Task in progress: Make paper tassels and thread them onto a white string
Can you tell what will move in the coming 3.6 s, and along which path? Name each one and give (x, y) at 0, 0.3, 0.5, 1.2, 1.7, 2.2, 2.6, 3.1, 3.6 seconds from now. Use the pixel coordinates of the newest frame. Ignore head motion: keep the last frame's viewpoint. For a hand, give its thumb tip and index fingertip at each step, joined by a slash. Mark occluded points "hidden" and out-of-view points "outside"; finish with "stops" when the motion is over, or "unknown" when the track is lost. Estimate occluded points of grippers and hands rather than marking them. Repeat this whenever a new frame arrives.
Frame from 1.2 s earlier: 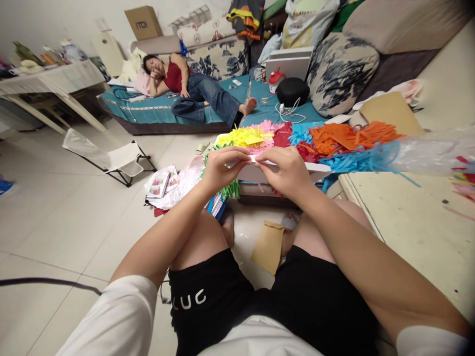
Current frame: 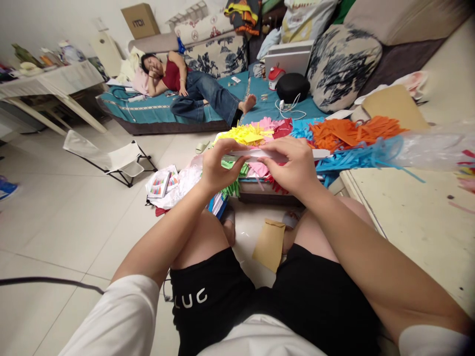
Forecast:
white tassel garland package: (260, 155) (260, 154) (260, 154) (260, 158) (260, 154) (260, 181) (256, 169) (256, 174) (237, 159)
left hand: (252, 165)/(241, 146) (250, 164)/(239, 148) (249, 161)/(240, 149) (247, 158)/(241, 149) (245, 158)/(236, 143) (244, 151)/(231, 155) (235, 145)/(223, 144) (247, 158)/(242, 158) (229, 147)/(225, 144)
right hand: (260, 157)/(258, 153) (259, 157)/(259, 156) (259, 157)/(258, 156) (263, 159)/(258, 151) (268, 152)/(267, 156) (253, 160)/(268, 170) (261, 156)/(266, 151) (266, 148)/(268, 151) (255, 178)/(258, 169)

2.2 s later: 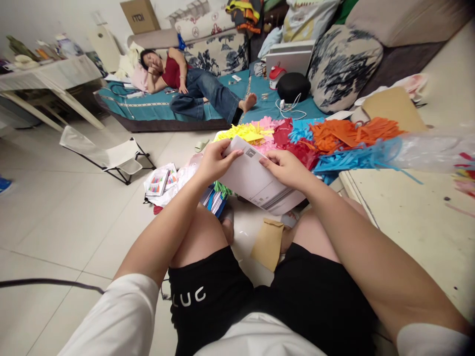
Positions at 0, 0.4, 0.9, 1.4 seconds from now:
white tassel garland package: (260, 180) (256, 168) (256, 173) (237, 158)
left hand: (244, 150)/(231, 154) (235, 144)/(223, 143) (246, 158)/(242, 157) (229, 146)/(225, 142)
right hand: (253, 160)/(268, 169) (261, 155)/(266, 151) (266, 148)/(268, 150) (255, 178)/(257, 168)

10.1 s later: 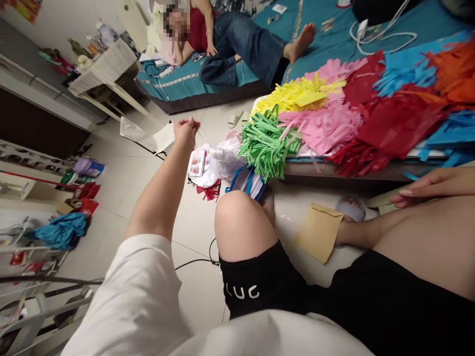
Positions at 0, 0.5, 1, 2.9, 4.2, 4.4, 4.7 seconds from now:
white string: (191, 121) (190, 117) (187, 112) (361, 201) (369, 313) (370, 339) (429, 252)

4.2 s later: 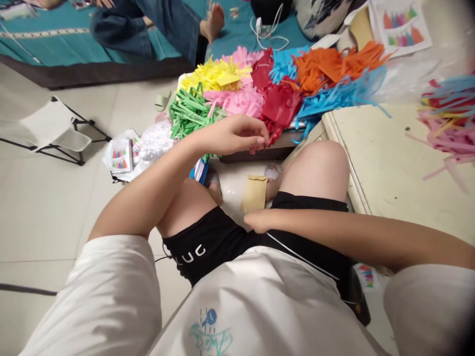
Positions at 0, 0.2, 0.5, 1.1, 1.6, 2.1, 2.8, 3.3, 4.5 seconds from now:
white string: (279, 225) (280, 238) (294, 173) (298, 200) (277, 184) (290, 193) (296, 197) (300, 203) (289, 200)
left hand: (251, 127)/(252, 123) (250, 152)/(252, 151) (235, 108)/(240, 107) (170, 75)/(172, 69) (245, 104)/(251, 103) unknown

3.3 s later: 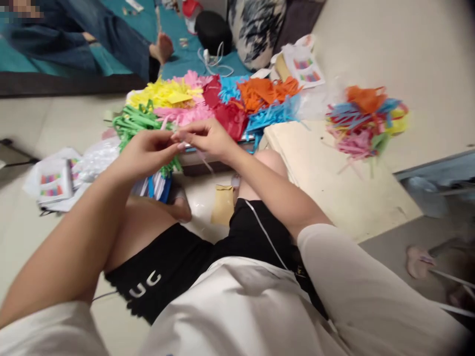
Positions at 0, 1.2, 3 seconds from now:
white string: (249, 205) (239, 203) (221, 201)
left hand: (194, 147)/(181, 152) (186, 138)/(188, 143) (180, 124)/(179, 127)
right hand: (165, 135)/(174, 139) (180, 119)/(176, 124) (248, 148)/(246, 158)

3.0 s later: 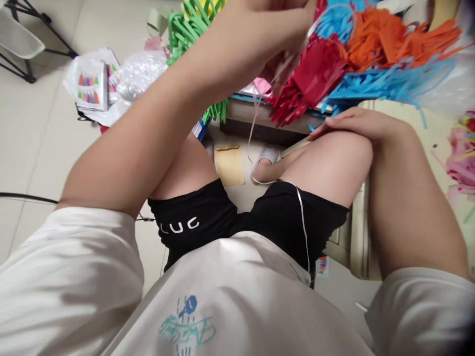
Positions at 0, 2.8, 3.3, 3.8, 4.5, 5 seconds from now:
white string: (286, 183) (309, 183) (306, 183) (303, 184) (297, 177) (301, 181)
left hand: (290, 41)/(293, 45) outside unknown
right hand: (323, 123)/(313, 136) (318, 126)/(324, 144) outside outside (313, 26)/(315, 21) (336, 0)/(321, 20)

